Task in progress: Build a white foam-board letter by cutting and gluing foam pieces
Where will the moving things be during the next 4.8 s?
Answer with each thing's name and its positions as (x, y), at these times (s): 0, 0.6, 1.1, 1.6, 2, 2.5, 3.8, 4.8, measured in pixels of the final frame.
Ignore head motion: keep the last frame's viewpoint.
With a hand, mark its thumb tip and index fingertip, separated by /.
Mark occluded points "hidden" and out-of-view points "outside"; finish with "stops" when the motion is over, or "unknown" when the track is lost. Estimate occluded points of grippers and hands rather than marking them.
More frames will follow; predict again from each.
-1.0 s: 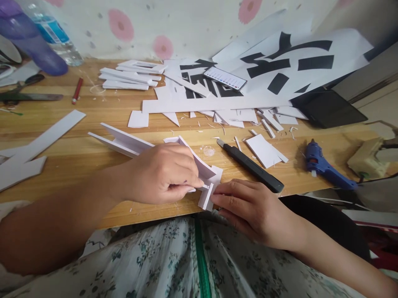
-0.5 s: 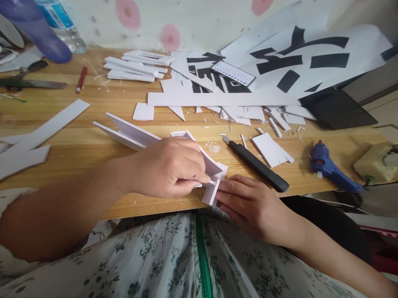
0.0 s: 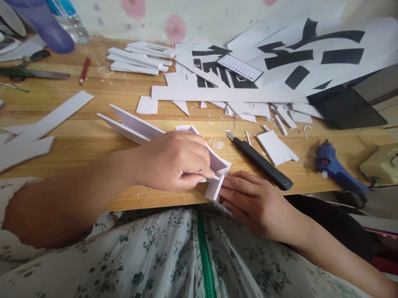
left hand: (206, 173)/(209, 182) (204, 171)/(210, 181) (203, 171)/(211, 181) (203, 172)/(208, 183) (204, 173)/(205, 185) (207, 175)/(210, 184) (205, 172)/(212, 181) (207, 181)/(224, 193)
right hand: (225, 202)/(214, 195) (220, 202)/(207, 196) (222, 201)/(209, 199) (221, 202)/(208, 201) (223, 201)/(208, 201) (221, 200)/(207, 200) (236, 204)/(222, 191) (263, 160)/(256, 155)

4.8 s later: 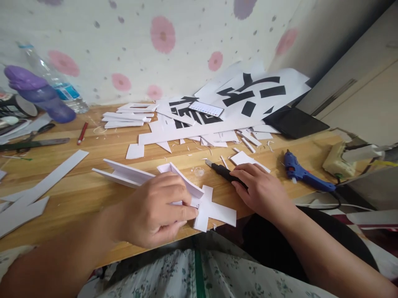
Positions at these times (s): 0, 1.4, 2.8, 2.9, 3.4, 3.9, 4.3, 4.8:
white foam-board letter assembly: (177, 175) (175, 176) (175, 176) (175, 176) (175, 176) (179, 175) (183, 178) (185, 179)
small white foam piece: hidden (200, 203) (202, 200) (200, 200) (203, 199) (205, 198) (207, 207) (206, 210)
left hand: (183, 210)/(199, 218) (186, 213)/(196, 222) (187, 213)/(198, 221) (187, 213)/(197, 221) (187, 214)/(197, 222) (187, 217)/(199, 222) (186, 216)/(201, 219) (190, 218)/(199, 218)
right hand: (236, 179)/(230, 176) (217, 201)/(203, 208) (219, 196)/(206, 204) (219, 196)/(205, 205) (216, 195)/(208, 200) (215, 196)/(209, 200) (213, 204)/(207, 204) (214, 214)/(201, 214)

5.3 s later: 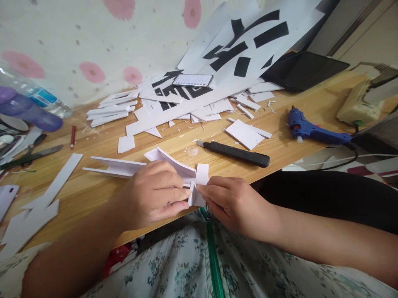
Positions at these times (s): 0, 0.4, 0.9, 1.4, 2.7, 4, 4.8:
small white foam piece: (197, 190) (203, 186) (199, 189) (203, 176) (199, 180) (198, 182) (199, 179)
right hand: (205, 198)/(200, 202) (213, 192)/(205, 200) (205, 192)/(197, 196) (208, 178)/(206, 181) (202, 183)/(200, 185) (201, 179)/(200, 179) (207, 181)/(199, 180)

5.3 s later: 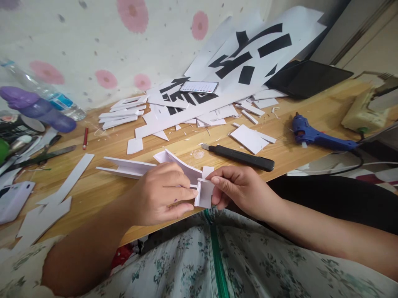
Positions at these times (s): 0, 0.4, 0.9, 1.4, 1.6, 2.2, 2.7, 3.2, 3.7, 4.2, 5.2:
small white foam piece: (205, 185) (205, 188) (203, 187) (223, 158) (212, 168) (204, 184) (205, 185) (212, 180) (205, 185) (206, 180) (185, 185)
left hand: (191, 202)/(197, 198) (192, 202)/(196, 199) (191, 201)/(197, 198) (191, 201)/(197, 198) (189, 201)/(197, 198) (188, 200)/(198, 198) (190, 199)/(199, 199) (188, 200)/(197, 199) (186, 198)/(197, 198) (189, 200)/(199, 199) (186, 185)/(185, 188)
right hand: (208, 178)/(211, 191) (201, 191)/(205, 196) (203, 182)/(207, 198) (222, 161)/(224, 177) (215, 167)/(218, 181) (208, 184)/(209, 193) (209, 185)/(217, 197) (214, 179)/(221, 191) (209, 185)/(218, 197) (211, 180)/(217, 192) (195, 187)/(194, 192)

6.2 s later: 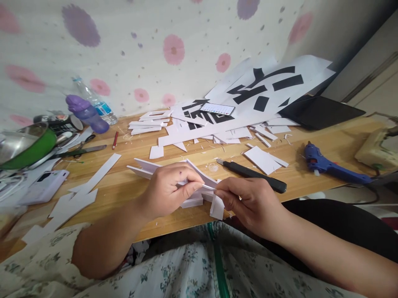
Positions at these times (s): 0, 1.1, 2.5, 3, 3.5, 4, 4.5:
white foam-board letter assembly: (193, 168) (193, 168) (193, 168) (187, 177) stops
small white foam piece: (208, 190) (207, 189) (224, 195) (217, 194) (219, 197) stops
left hand: (201, 182)/(203, 186) (194, 179)/(197, 190) (163, 217)/(166, 207) (196, 210)/(200, 194) (193, 209)/(200, 192) (193, 208)/(200, 194) (195, 209)/(206, 195)
right hand: (217, 193)/(218, 203) (216, 195)/(219, 208) (234, 208)/(224, 212) (222, 203)/(216, 207) (223, 199)/(216, 207) (221, 201)/(220, 208) (222, 199)/(220, 205)

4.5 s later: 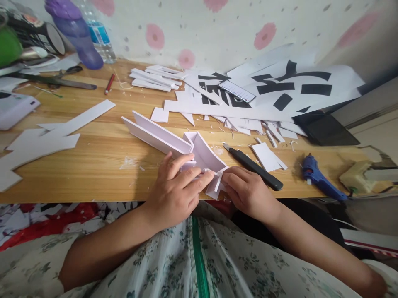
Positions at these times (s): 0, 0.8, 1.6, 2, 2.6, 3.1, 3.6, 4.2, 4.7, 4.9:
blue hot glue gun: (318, 177) (318, 177) (318, 177) (315, 175) (312, 174) (268, 164) (263, 164) (275, 164) (294, 171) (314, 173)
left hand: (196, 185)/(213, 174) (198, 185)/(213, 174) (205, 196)/(220, 187) (206, 196)/(223, 190) (203, 195)/(223, 188) (203, 195)/(223, 189) (204, 196)/(223, 189) (203, 195)/(222, 187) stops
right hand: (226, 182)/(221, 187) (224, 194)/(214, 185) (283, 156)/(276, 154) (324, 189)/(318, 173) (295, 195)/(295, 192) (267, 181)/(272, 182) (267, 177)/(276, 181) (277, 182)/(277, 180) (281, 188)/(285, 186) (291, 190)/(292, 186)

